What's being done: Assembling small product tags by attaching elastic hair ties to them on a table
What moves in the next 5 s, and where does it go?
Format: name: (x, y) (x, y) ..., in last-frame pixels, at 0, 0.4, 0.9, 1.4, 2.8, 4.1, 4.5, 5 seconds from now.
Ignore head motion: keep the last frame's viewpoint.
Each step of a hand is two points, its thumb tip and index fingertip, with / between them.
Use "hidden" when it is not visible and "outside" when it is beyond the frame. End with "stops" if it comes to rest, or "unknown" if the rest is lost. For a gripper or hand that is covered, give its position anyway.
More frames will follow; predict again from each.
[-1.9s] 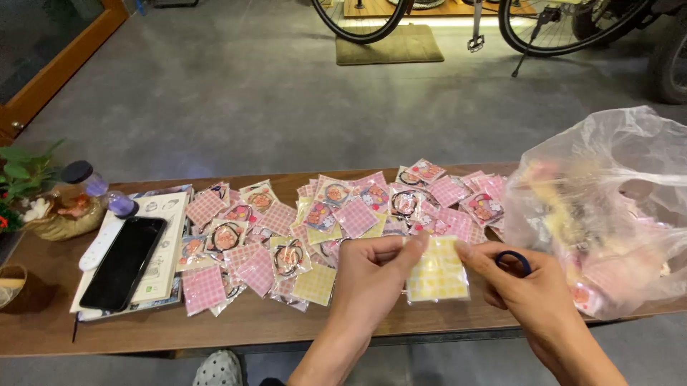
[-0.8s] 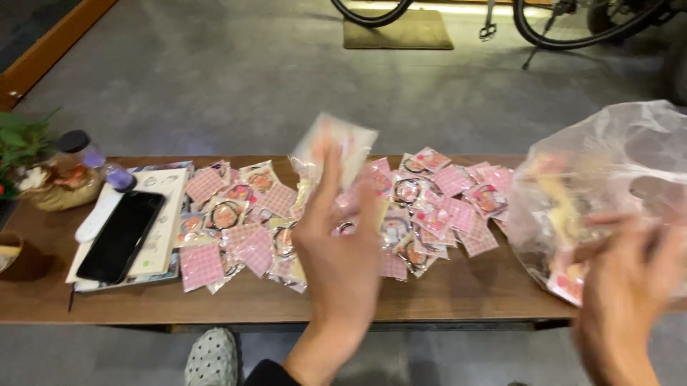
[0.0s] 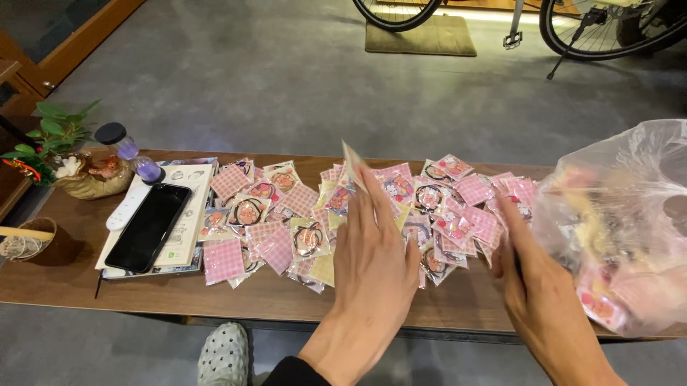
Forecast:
yellow checkered tag packet: (354, 166) (405, 140) hidden hidden (456, 153) (460, 278) (472, 282) (460, 278)
dark elastic hair tie: hidden hidden hidden hidden hidden (481, 292) (484, 290) (488, 269)
left hand: (412, 237)/(364, 168) (407, 239)/(417, 166) (437, 320)/(477, 261) (408, 369)/(440, 287) (445, 240)/(465, 169) (460, 306)/(465, 297) (468, 307)/(470, 304) (470, 261)/(470, 255)
right hand: (504, 258)/(499, 198) (481, 283)/(463, 239) (551, 265)/(548, 261) (507, 277)/(512, 283) (523, 234)/(547, 182) (487, 249)/(452, 258) (493, 242)/(450, 250) (473, 258)/(475, 277)

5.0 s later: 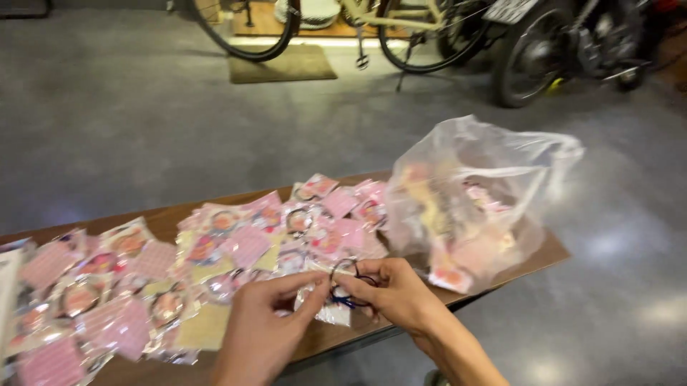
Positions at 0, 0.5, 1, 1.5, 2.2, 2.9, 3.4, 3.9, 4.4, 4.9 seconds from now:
yellow checkered tag packet: (326, 302) (481, 185) (479, 192) hidden hidden hidden hidden hidden hidden hidden
dark elastic hair tie: (349, 285) (501, 186) (499, 193) hidden hidden hidden hidden hidden hidden hidden
pink checkered tag packet: (325, 238) (325, 238) (325, 238) (325, 238) (329, 235) (316, 273) (304, 277) (313, 279) (324, 278) (319, 276)
left hand: (327, 285)/(330, 276) (325, 298)/(324, 273) (326, 306)/(329, 281) (342, 368)/(339, 335) (302, 360)/(275, 376) (314, 267)/(313, 273) (318, 274)/(320, 268) (322, 272)/(333, 277) (317, 276)/(327, 279) (315, 277)/(322, 266)
right hand: (336, 277)/(341, 295) (501, 203)/(512, 206) (519, 193)/(554, 189) (465, 207)/(453, 197) (339, 280)/(335, 255) (351, 293)/(346, 275) (326, 293)/(328, 267) (330, 288)/(331, 269) (364, 260)/(363, 250) (362, 254)/(344, 252)

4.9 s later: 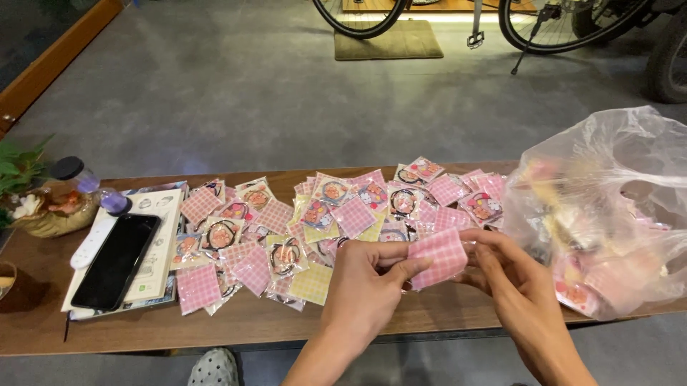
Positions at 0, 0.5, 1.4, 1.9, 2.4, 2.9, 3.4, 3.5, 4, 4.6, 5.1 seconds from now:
pink checkered tag packet: (438, 258) (440, 257) (436, 257) (441, 255) (451, 262) (457, 267) (460, 270) (461, 270) (452, 265) (440, 269) (429, 269)
pink elastic hair tie: hidden (474, 261) (520, 266) (509, 275) (511, 273) (512, 274) (510, 275) (511, 275) (518, 274) (512, 275) (508, 272)
left hand: (429, 258)/(435, 249) (432, 254)/(439, 253) (435, 262)/(435, 249) (435, 258)/(426, 252) (444, 261)/(440, 271) (449, 266)/(444, 273) (453, 270)/(457, 268) (454, 269)/(459, 268) (442, 251)/(451, 264) (433, 243)/(437, 255) (422, 246)/(437, 257)
right hand: (479, 245)/(456, 239) (496, 255)/(460, 246) (478, 249)/(518, 273) (459, 260)/(457, 263) (466, 253)/(461, 265) (463, 250)/(480, 279) (460, 252)/(490, 288) (459, 252)/(483, 286) (467, 248)/(466, 267) (462, 251)/(460, 274) (521, 239)/(473, 232)

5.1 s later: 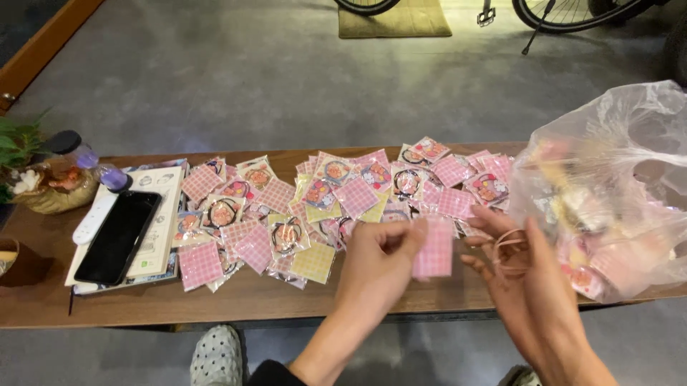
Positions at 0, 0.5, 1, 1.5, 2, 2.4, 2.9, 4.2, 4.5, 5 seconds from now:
pink checkered tag packet: (432, 249) (442, 263) (496, 214) (669, 193) hidden hidden hidden hidden hidden hidden
pink checkered tag packet: (456, 204) (456, 204) (456, 204) (456, 204) (456, 204) (456, 204) (446, 199) (414, 247) (421, 251) (431, 255)
left hand: (425, 226)/(440, 237) (450, 254)/(451, 243) (432, 237)/(432, 222) (430, 245)/(432, 230) (427, 242)/(432, 234) (420, 235)/(427, 232) (421, 236)/(429, 236) (427, 239)/(438, 256) (442, 240)/(447, 261) (442, 248)/(446, 272)
right hand: (527, 220)/(477, 213) (463, 234)/(434, 218) (534, 222)/(529, 234) outside/(683, 217) (675, 179)/(684, 173) (591, 198)/(611, 181) (457, 221)/(456, 203) (428, 268)/(430, 233) (442, 272)/(451, 239) (452, 264)/(451, 244)

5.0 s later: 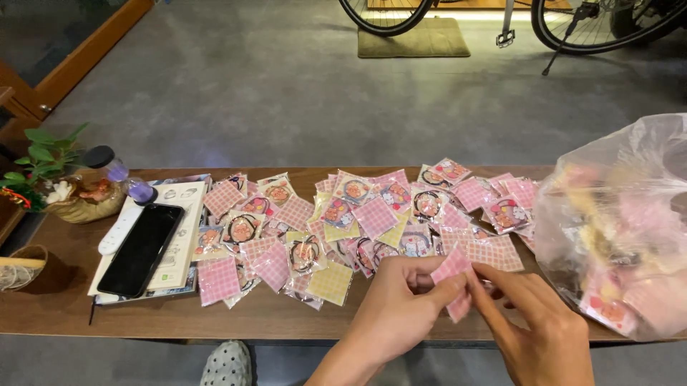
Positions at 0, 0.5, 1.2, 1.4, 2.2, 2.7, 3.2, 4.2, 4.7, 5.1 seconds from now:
pink checkered tag packet: (454, 281) (461, 279) (467, 284) (465, 278) (475, 268) (476, 270) (471, 266) (463, 260) (478, 263) (475, 267)
pink elastic hair tie: hidden hidden hidden hidden (516, 257) (512, 261) (515, 269) (521, 285) (519, 273) (561, 301)
left hand: (466, 275)/(469, 301) (471, 272)/(449, 303) (472, 276)/(485, 286) (459, 275)/(455, 304) (476, 267)/(462, 253) (474, 279)/(461, 250) (457, 270)/(453, 250) (465, 275)/(460, 265) (473, 266)/(466, 284) (478, 289)/(474, 267)
right hand: (475, 290)/(474, 270) (476, 283)/(481, 268) (486, 282)/(490, 269) (505, 274)/(502, 263) (528, 253)/(529, 253) (526, 256)/(504, 245) (523, 255)/(487, 249) (509, 257)/(521, 273) (549, 245)/(516, 246) (552, 249)/(570, 278)

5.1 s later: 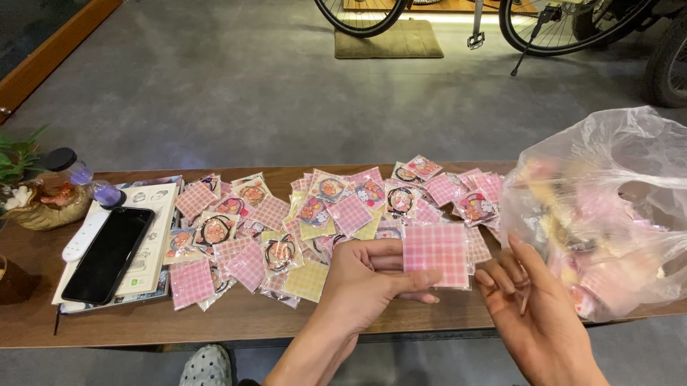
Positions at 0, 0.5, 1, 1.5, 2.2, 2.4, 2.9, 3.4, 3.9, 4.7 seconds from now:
pink checkered tag packet: (436, 255) (442, 261) (454, 269) (444, 257) (431, 267) (436, 268) (413, 263) (428, 272) (436, 287) (416, 283)
pink elastic hair tie: (520, 285) (511, 280) (501, 273) (509, 273) (501, 278) (500, 278) (495, 285) (472, 277) (461, 265) hidden
left hand: (440, 277)/(438, 256) (439, 261)/(446, 259) (449, 270)/(456, 267) (442, 259)/(447, 250) (414, 233)/(425, 236) (416, 232)/(426, 249) (396, 230)/(378, 277) (407, 239)/(418, 243) (438, 258)/(441, 256) (420, 255)/(411, 229)
right hand: (510, 236)/(527, 264) (472, 248)/(453, 239) (453, 249)/(442, 258) (464, 245)/(459, 256) (455, 247)/(480, 295) (453, 247)/(473, 291) (520, 253)/(477, 245) (471, 251)/(443, 246) (465, 242)/(426, 247) (444, 265)/(438, 259)

